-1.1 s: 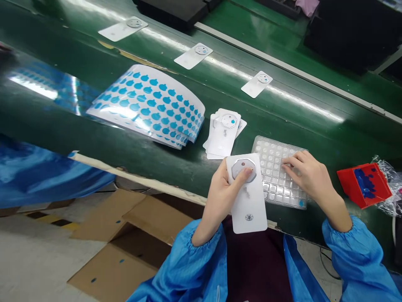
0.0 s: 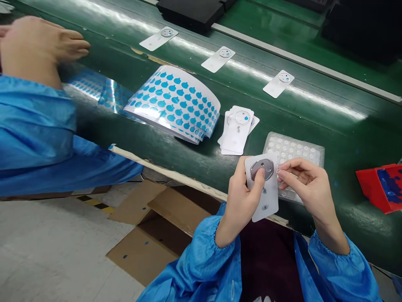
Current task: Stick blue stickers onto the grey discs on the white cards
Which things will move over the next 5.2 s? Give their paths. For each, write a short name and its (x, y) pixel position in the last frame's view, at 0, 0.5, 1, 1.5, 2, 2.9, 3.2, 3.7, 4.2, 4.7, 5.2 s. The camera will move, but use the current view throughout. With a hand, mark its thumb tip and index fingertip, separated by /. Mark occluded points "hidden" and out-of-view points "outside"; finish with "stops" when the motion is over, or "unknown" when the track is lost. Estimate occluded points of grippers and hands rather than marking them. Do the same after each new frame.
white card with grey disc: (263, 187) (263, 188) (266, 188) (280, 179) (345, 104) (395, 113) stops
white card with grey disc: (278, 83) (278, 83) (278, 83) (278, 83) (298, 88) (338, 155) (298, 182) (301, 188) (306, 190) (303, 195) (302, 193)
left hand: (263, 168)/(262, 169) (264, 169)/(266, 166) (268, 171)/(268, 170) (292, 152)/(278, 155) (302, 88)/(285, 81) (331, 158)/(323, 154) (301, 167)/(296, 169) (294, 180)/(286, 190) (299, 183)/(288, 195) (299, 183)/(288, 195) (298, 183)/(292, 185)
right hand: (278, 171)/(279, 172) (271, 171)/(272, 171) (270, 173)/(285, 178) (292, 187)/(290, 194) (342, 107)/(345, 114) (348, 129)/(348, 115) (321, 168)/(329, 154) (315, 174)/(312, 174) (314, 178)/(312, 182) (313, 183)/(308, 184) (311, 182)/(311, 189)

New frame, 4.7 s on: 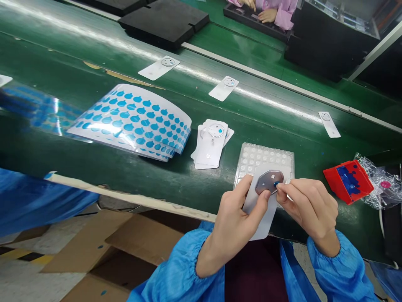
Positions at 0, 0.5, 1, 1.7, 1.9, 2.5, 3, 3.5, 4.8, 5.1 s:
white card with grey disc: (263, 201) (264, 200) (263, 195) (246, 186) (245, 189) (251, 191) (253, 189) (255, 189) (266, 165) (285, 120)
left hand: (267, 190)/(258, 203) (266, 190)/(263, 193) (261, 189)/(257, 197) (247, 176)/(242, 181) (247, 178)/(244, 181) (253, 179)/(251, 180) (255, 183)/(254, 186) (256, 186)/(256, 191) (275, 140)/(266, 149) (277, 105)/(274, 111)
right hand: (279, 188)/(273, 190) (278, 187)/(276, 194) (297, 190)/(301, 198) (324, 175)/(324, 165) (292, 171)/(286, 166) (280, 172)/(278, 176) (266, 177)/(266, 176) (266, 178)/(266, 178) (277, 173)/(272, 180) (296, 128)/(293, 133)

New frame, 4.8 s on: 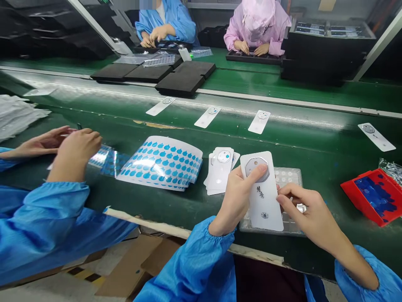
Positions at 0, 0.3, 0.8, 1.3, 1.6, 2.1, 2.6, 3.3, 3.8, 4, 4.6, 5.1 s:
white card with grey disc: (263, 191) (283, 139) (311, 127) (314, 141) stops
white card with grey disc: (259, 122) (259, 122) (263, 120) (268, 196) (256, 232) (255, 234) (257, 223) (241, 205) (242, 208) (242, 210) (246, 215) (246, 216)
left hand: (269, 163)/(265, 171) (274, 126)/(273, 130) (265, 120)/(259, 118) (280, 179)/(279, 176) (269, 200)/(270, 197) (267, 211)/(267, 217) (267, 210)/(270, 209) (247, 189)/(244, 189) (249, 191)/(247, 195) (250, 193)/(248, 194) (254, 200)/(254, 197) (253, 204)/(255, 203)
right hand: (278, 197)/(275, 204) (295, 144)/(294, 149) (314, 124)/(321, 122) (281, 161)/(279, 147) (283, 196)/(278, 196) (280, 205)/(276, 210) (277, 208)/(276, 217) (378, 189)/(378, 193) (306, 196)/(298, 188) (274, 197)/(270, 194) (265, 197)/(266, 192) (261, 202)/(264, 202)

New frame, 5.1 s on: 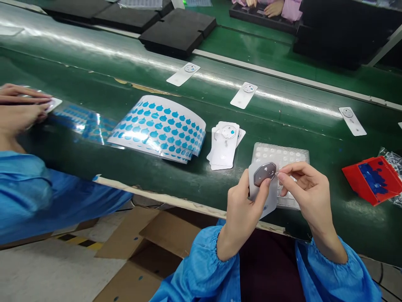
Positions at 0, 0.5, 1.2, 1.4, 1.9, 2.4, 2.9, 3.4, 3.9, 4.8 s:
white card with grey disc: (263, 188) (265, 187) (271, 188) (278, 182) (309, 96) (312, 109) stops
white card with grey disc: (244, 95) (244, 95) (244, 95) (244, 95) (244, 95) (271, 144) (298, 193) (289, 205) (290, 196) (275, 191)
left hand: (266, 179)/(267, 179) (268, 183)/(268, 179) (273, 177)/(271, 177) (282, 150)/(275, 155) (290, 92)/(284, 90) unknown
right hand: (277, 176)/(280, 177) (274, 177)/(275, 182) (275, 175)/(278, 169) (303, 168)/(286, 163) (330, 173)/(320, 167) (328, 168)/(320, 161) (308, 171)/(300, 168) (299, 185)/(293, 187) (299, 186)/(300, 193) (363, 173)/(369, 164)

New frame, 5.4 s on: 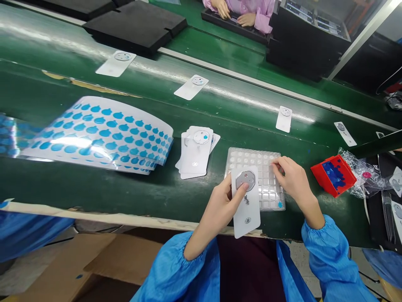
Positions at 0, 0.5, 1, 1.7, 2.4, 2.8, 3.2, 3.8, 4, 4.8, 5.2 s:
white card with grey disc: (246, 200) (247, 200) (249, 201) (250, 200) (245, 180) (254, 103) (265, 105) stops
white card with grey disc: (192, 87) (192, 87) (192, 87) (192, 87) (192, 87) (192, 87) (228, 83) (278, 180) (256, 192) (253, 196) (255, 196)
left hand: (247, 183)/(247, 184) (248, 183)/(249, 183) (251, 186)/(253, 181) (253, 187)/(256, 183) (251, 149)/(246, 153) (257, 93)/(251, 94) (223, 91)/(215, 87) (280, 171)/(276, 156) (259, 171)/(260, 168) (252, 189)/(251, 196) (253, 191)/(252, 199)
right hand: (275, 166)/(272, 170) (260, 183)/(260, 182) (259, 181)/(256, 183) (258, 181)/(262, 180) (259, 189)/(254, 195) (297, 164)/(292, 161) (288, 168)/(285, 163) (283, 173)/(285, 159) (274, 178)/(275, 166) (266, 183)/(261, 184) (267, 183)/(262, 185)

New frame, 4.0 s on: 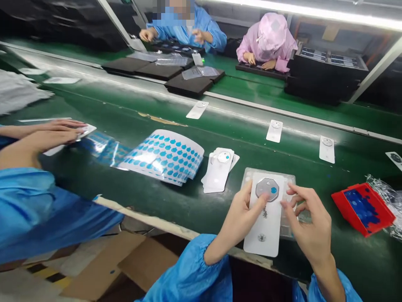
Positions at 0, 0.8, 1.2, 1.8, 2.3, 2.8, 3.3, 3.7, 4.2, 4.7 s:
white card with grey disc: (265, 213) (263, 217) (265, 217) (264, 217) (262, 218) (262, 214) (238, 206) (245, 210) (247, 213) (250, 211)
left hand: (269, 191)/(271, 188) (262, 209)/(260, 216) (263, 212)/(261, 220) (262, 213)/(262, 219) (260, 211)/(262, 214) (259, 207)/(261, 206) (239, 193)/(238, 194) (246, 197)/(244, 200) (250, 199)/(250, 202) (250, 199)/(251, 199)
right hand: (284, 200)/(285, 188) (275, 204)/(270, 205) (277, 205)/(271, 206) (278, 204)/(271, 206) (275, 208)/(270, 213) (282, 213)/(285, 225) (361, 207)/(360, 210) (313, 194)/(309, 185) (281, 185)/(280, 188) (267, 198)/(269, 194)

